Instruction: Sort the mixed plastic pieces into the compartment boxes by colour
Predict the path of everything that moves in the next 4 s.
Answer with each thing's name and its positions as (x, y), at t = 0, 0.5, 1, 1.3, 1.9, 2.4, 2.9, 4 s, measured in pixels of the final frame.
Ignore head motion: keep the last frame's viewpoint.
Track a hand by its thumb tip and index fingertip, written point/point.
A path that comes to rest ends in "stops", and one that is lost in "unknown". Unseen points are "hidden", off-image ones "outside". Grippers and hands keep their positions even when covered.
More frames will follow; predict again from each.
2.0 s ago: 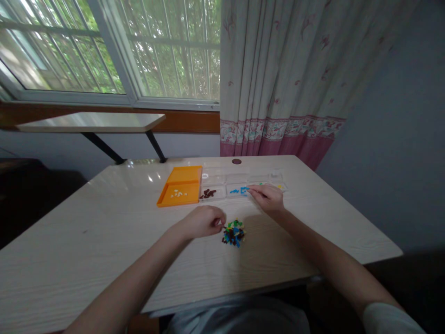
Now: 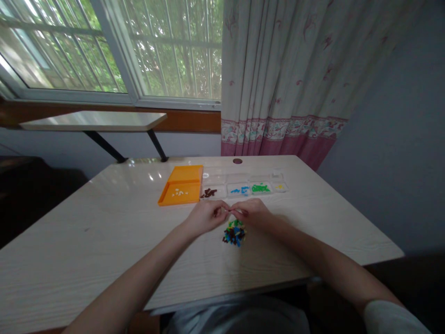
small white plastic piece: hidden hidden hidden hidden hidden hidden (227, 202) (216, 190)
small brown plastic piece: (230, 211) (232, 209) (222, 197) (213, 188) (214, 189) hidden hidden hidden
left hand: (226, 213)/(228, 213) (230, 210)/(229, 210) (220, 200)/(221, 199) (211, 190)/(210, 189) (213, 192)/(213, 190) (205, 191)/(203, 192) (223, 203)/(223, 203) (215, 194)/(215, 191)
right hand: (234, 212)/(232, 211) (235, 211)/(233, 210) (242, 216)/(241, 216) (248, 227)/(245, 224) (248, 228)/(244, 225) (248, 228)/(244, 227) (238, 205)/(239, 206) (242, 223)/(243, 220)

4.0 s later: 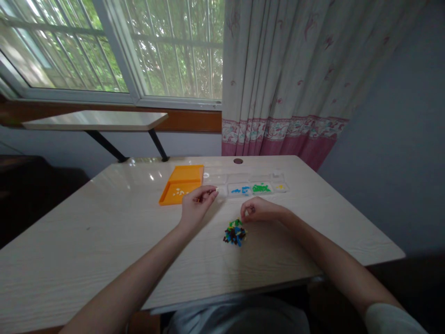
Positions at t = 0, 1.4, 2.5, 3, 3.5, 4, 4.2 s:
small green plastic piece: hidden (239, 215) (231, 210) (234, 206) (247, 191) (252, 191) (254, 190)
small white plastic piece: (217, 189) (194, 188) hidden hidden hidden hidden hidden
left hand: (216, 193)/(216, 190) (196, 190)/(194, 189) (229, 211)/(230, 210) (230, 213)/(229, 212) (233, 223)/(236, 222) stops
right hand: (243, 223)/(243, 220) (240, 216)/(239, 215) (234, 212)/(232, 209) (237, 208)/(235, 205) (248, 194)/(245, 190) stops

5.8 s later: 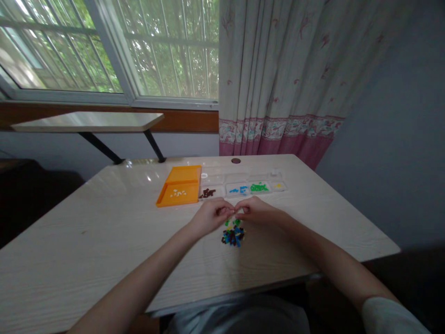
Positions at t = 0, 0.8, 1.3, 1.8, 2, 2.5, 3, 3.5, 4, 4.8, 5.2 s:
small white plastic piece: (234, 211) (232, 207) (232, 206) (227, 201) (222, 196) (221, 196) (211, 190) (188, 190) hidden hidden hidden
left hand: (232, 212)/(234, 213) (230, 209)/(231, 209) (230, 209)/(231, 208) (226, 204)/(226, 204) (220, 199)/(220, 197) (220, 198)/(220, 197) (210, 192)/(210, 192) (187, 192)/(185, 192) (214, 200)/(217, 200) (228, 211)/(230, 210) (229, 210)/(229, 211)
right hand: (238, 217)/(235, 216) (233, 210)/(234, 208) (234, 211)/(234, 208) (239, 215)/(237, 216) (240, 218)/(236, 217) (241, 219)/(236, 219) (238, 218)/(237, 217) (238, 217)/(236, 216) (233, 210)/(233, 211) stops

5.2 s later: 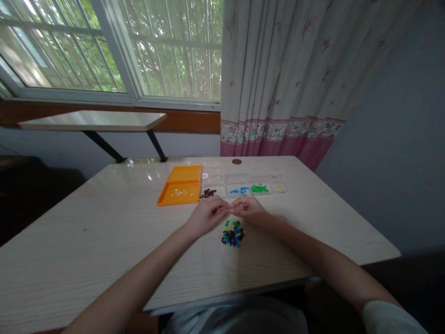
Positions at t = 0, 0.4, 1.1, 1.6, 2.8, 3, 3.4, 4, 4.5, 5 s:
small green plastic piece: hidden hidden hidden hidden (223, 223) (223, 222) (228, 210) (229, 211) (235, 203) (251, 192)
small yellow plastic piece: (230, 209) (240, 198) (246, 194) (246, 194) hidden hidden hidden hidden hidden hidden
left hand: (229, 210)/(229, 211) (227, 217)/(228, 218) (227, 224)/(229, 226) (223, 223)/(228, 226) (219, 221)/(223, 218) (220, 223)/(224, 223) (224, 211)/(227, 211) (226, 211)/(228, 211) (225, 210)/(226, 210) (225, 221)/(227, 223)
right hand: (230, 211)/(231, 211) (242, 201)/(241, 199) (247, 197)/(246, 195) (248, 198)/(246, 196) (269, 186)/(268, 186) (246, 206)/(243, 207) (232, 214)/(231, 210) (231, 213)/(230, 209) (238, 205)/(236, 203) (249, 193)/(246, 189)

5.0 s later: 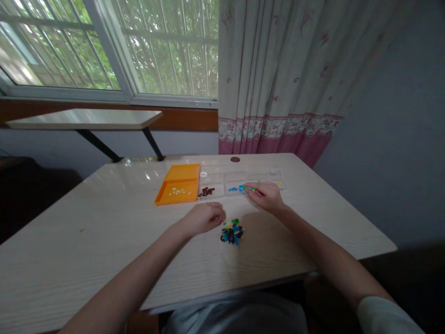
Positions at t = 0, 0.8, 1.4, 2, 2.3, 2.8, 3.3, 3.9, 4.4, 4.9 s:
small green plastic piece: (250, 189) (259, 179) hidden hidden hidden hidden hidden hidden hidden hidden
small white plastic piece: hidden hidden (225, 209) (228, 206) (228, 207) (230, 207) (230, 207) (215, 191) (216, 192) hidden
left hand: (223, 219)/(225, 221) (220, 216)/(220, 216) (224, 210)/(224, 211) (229, 208)/(227, 207) (230, 209)/(225, 209) (230, 210)/(228, 210) (230, 210)/(228, 209) (214, 194)/(213, 194) (215, 195)/(214, 195) (175, 191)/(172, 192)
right hand: (247, 190)/(245, 187) (261, 181)/(258, 178) (265, 180)/(261, 178) (232, 208)/(230, 206) (232, 209)/(230, 207) (233, 209)/(231, 208) (232, 209)/(232, 208) (246, 218)/(243, 217) (245, 222)/(241, 220) (244, 218)/(243, 219)

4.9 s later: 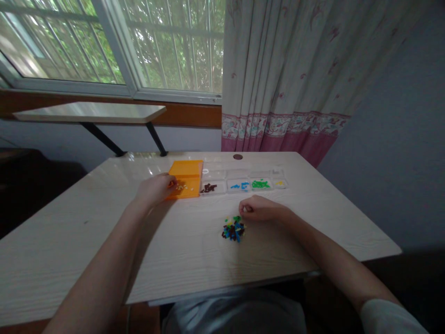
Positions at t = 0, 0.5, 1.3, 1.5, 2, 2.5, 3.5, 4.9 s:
small white plastic piece: hidden hidden (231, 202) (231, 202) (217, 187) (218, 189) (180, 183) hidden
left hand: (177, 187)/(174, 187) (203, 187)/(205, 188) (230, 204)/(229, 205) (230, 204)/(229, 205) (215, 191)/(215, 191) (217, 193)/(217, 193) (179, 186)/(177, 186) (229, 208)/(231, 208)
right hand: (246, 215)/(244, 216) (238, 203)/(237, 204) (233, 203)/(233, 202) (233, 202)/(233, 202) (242, 220)/(239, 216) (241, 220)/(239, 217) (246, 213)/(243, 213) (233, 209)/(234, 207)

